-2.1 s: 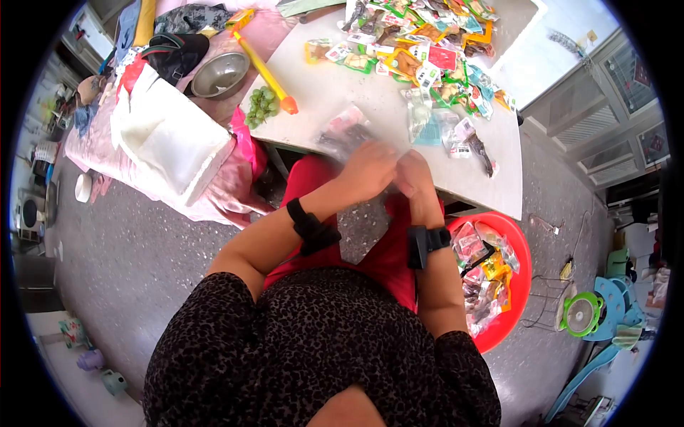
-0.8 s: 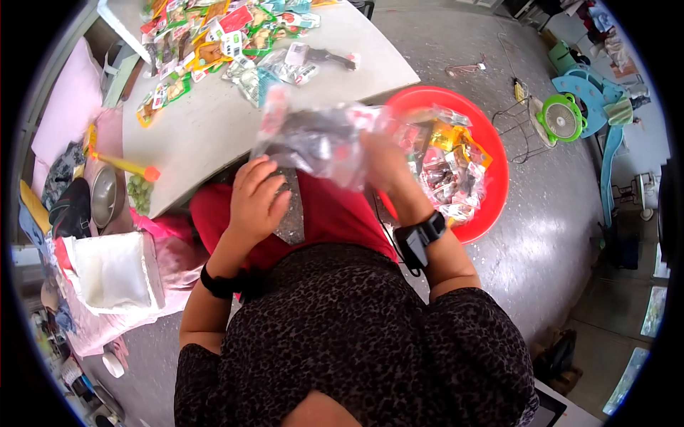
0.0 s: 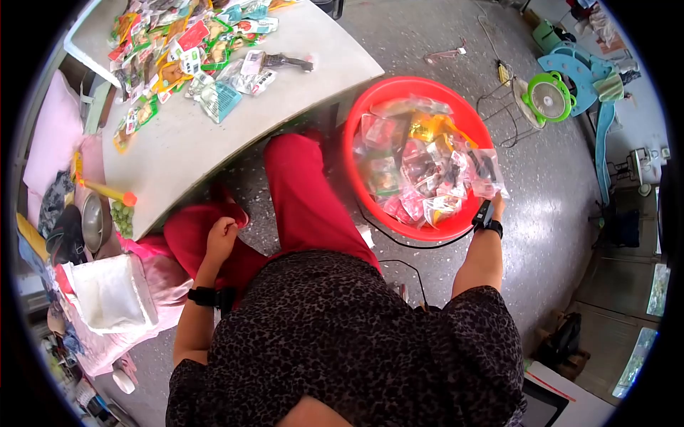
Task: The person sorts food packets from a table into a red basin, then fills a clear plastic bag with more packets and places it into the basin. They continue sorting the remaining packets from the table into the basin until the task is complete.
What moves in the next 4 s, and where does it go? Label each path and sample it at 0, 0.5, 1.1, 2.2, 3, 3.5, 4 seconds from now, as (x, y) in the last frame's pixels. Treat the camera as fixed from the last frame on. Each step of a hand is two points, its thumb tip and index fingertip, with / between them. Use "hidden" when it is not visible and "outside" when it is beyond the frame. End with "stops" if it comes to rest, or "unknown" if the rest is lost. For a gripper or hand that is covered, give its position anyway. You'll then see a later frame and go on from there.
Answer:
clear plastic bag: hidden hidden hidden (116, 280) (184, 198) (180, 203) (172, 201)
left hand: (234, 227)/(233, 223) (231, 229)/(231, 225) (143, 263)/(137, 260) (110, 282)/(113, 279) (146, 205)/(147, 204) (205, 172)/(198, 171) (192, 167)/(196, 169)
right hand: (490, 192)/(485, 194) (430, 177)/(431, 176) (270, 156)/(269, 147) (250, 167)/(248, 160) (216, 161)/(217, 163) (201, 160)/(201, 162) (193, 155)/(195, 161)

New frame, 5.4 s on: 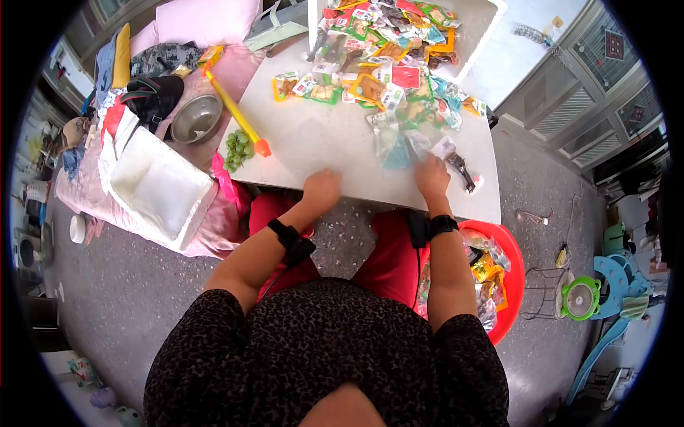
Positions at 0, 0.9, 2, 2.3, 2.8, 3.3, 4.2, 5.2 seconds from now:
clear plastic bag: (315, 152) (311, 148) (320, 160) (320, 161) (325, 162) (325, 165) (331, 163) (331, 163)
pink snack packet: (430, 156) (489, 188) stops
long clear packet of dark meat: (457, 165) (457, 165) (387, 182) (380, 191) (369, 188) (345, 171) (329, 153) (329, 153)
left hand: (335, 184)/(335, 182) (333, 185)/(334, 181) (344, 178)/(344, 174) (341, 171)/(340, 170) (356, 187)/(358, 181) (359, 191)/(360, 188) (342, 129)/(341, 119) (355, 66)/(345, 40)
right hand: (420, 164)/(429, 156) (499, 197)/(501, 199) (406, 192)/(405, 186) (400, 198)/(398, 191) (386, 184)/(383, 182) (370, 190)/(369, 188) (396, 179)/(398, 171) (388, 183)/(392, 170)

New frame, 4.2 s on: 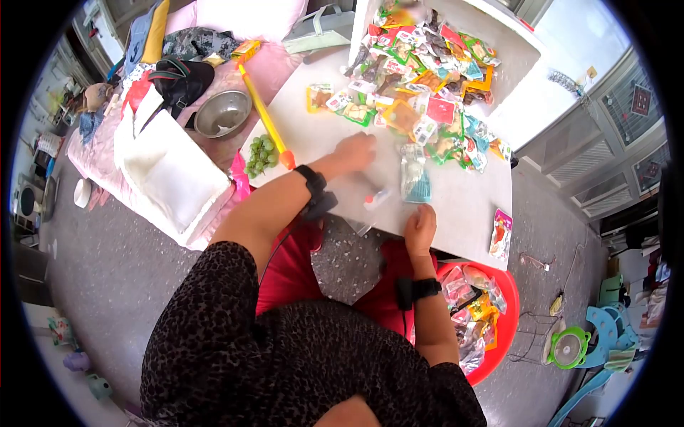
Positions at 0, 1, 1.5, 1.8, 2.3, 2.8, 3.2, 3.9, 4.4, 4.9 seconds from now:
long clear packet of dark meat: hidden (394, 76) (382, 96) (369, 111) (369, 173) (376, 228) (382, 252) (421, 252) (393, 241) (360, 217)
long clear packet of brown meat: hidden hidden (385, 99) (376, 111) (376, 146) stops
left hand: (372, 155)/(373, 144) (392, 90)/(387, 62) (384, 110)/(376, 80) (370, 120)/(361, 106) (370, 163)/(369, 156) (377, 212)/(385, 199) (383, 232)/(392, 221) (378, 218)/(374, 212) (381, 220)/(378, 220) (376, 231)/(374, 227)
right hand: (416, 215)/(419, 207) (407, 217)/(414, 205) (408, 216)/(414, 208) (408, 216)/(413, 208) (401, 223)/(412, 210) (388, 250)/(398, 231) (411, 265)/(399, 248) (435, 255)/(438, 249) (414, 235)/(412, 228) (390, 226)/(389, 229)

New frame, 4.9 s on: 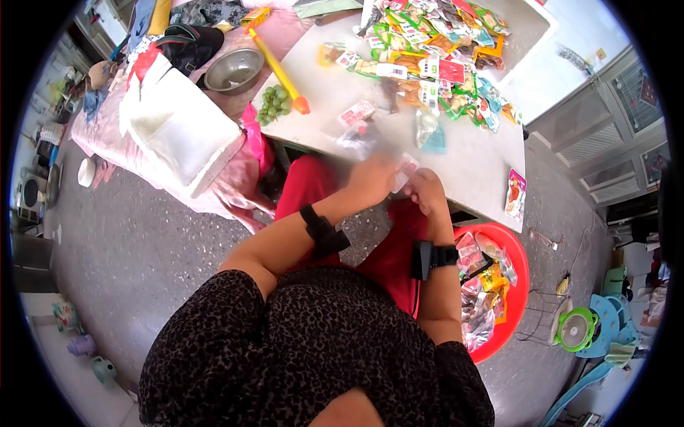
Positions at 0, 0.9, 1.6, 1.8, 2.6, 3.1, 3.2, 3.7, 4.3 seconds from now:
long clear packet of dark meat: (378, 154) (365, 140) (365, 140) (365, 140) (365, 140) (355, 137) (355, 136) (357, 139) hidden
long clear packet of brown meat: (390, 93) (392, 89) (384, 77) (385, 73) (440, 168) (421, 195) (417, 192) (403, 178) (381, 150)
left hand: (394, 172)/(391, 169) (395, 106)/(391, 104) (385, 89)/(384, 84) (371, 80)/(374, 80) (402, 178)/(399, 158) (386, 165)/(386, 159) (388, 164)/(384, 161) (389, 170)/(400, 156) (385, 179)/(385, 172)
right hand: (408, 172)/(406, 175) (399, 168)/(397, 163) (412, 171)/(410, 166) (425, 169)/(423, 164) (455, 198)/(455, 196) (443, 214)/(442, 208) (441, 211)/(440, 205) (426, 191)/(423, 184) (406, 177)/(400, 175)

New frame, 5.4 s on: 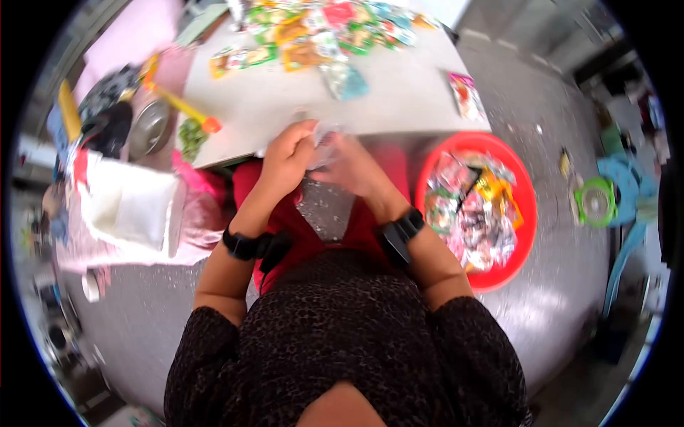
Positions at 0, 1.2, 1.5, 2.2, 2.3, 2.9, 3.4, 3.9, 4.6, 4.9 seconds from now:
clear plastic bag: (318, 147) (481, 223) (478, 223) hidden hidden hidden hidden hidden hidden hidden
clear plastic bag: hidden hidden hidden hidden hidden (148, 211) (146, 207) (184, 186) (286, 122) (275, 112)
left hand: (309, 139)/(313, 131) (302, 205)/(300, 196) (284, 199)/(281, 190) (155, 215)/(151, 216) (153, 215)/(152, 217) (151, 217)/(151, 218) (151, 211)/(152, 212) (163, 197)/(180, 176) (249, 118)/(243, 110) (311, 123)/(304, 123)
right hand: (338, 134)/(324, 133) (498, 230)/(494, 231) (491, 232)/(497, 233) (373, 152)/(375, 145) (367, 156)/(368, 148) unknown

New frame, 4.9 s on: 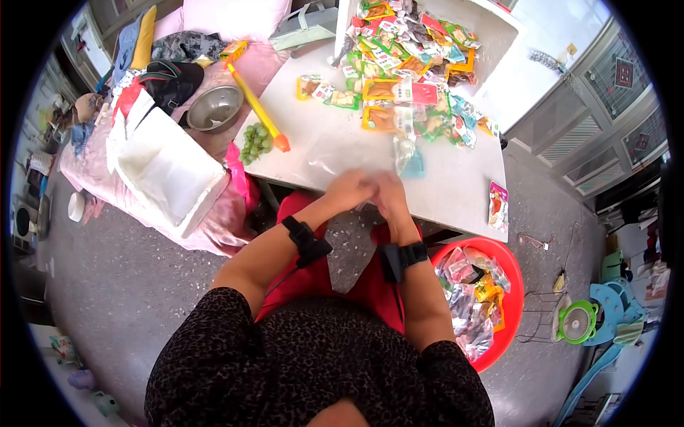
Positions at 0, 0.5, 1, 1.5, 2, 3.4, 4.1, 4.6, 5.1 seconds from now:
teal and clear snack packet: (408, 157) (408, 157) (408, 157) (408, 156) (425, 184) (411, 206) (390, 190) (364, 166) (357, 155)
left hand: (375, 188)/(367, 184) (367, 181)/(362, 181) (361, 188)/(362, 176) (360, 186)/(359, 178) (364, 187)/(364, 181) (384, 197)/(388, 190) (380, 199)/(388, 188) (378, 197)/(390, 185) (377, 193)/(384, 184)
right hand: (376, 175)/(373, 174) (379, 176)/(374, 180) (382, 174)/(386, 176) (408, 164)/(422, 163) (436, 192)/(440, 190) (424, 203)/(427, 200) (417, 197)/(415, 191) (401, 187)/(404, 178) (438, 163)/(442, 159)

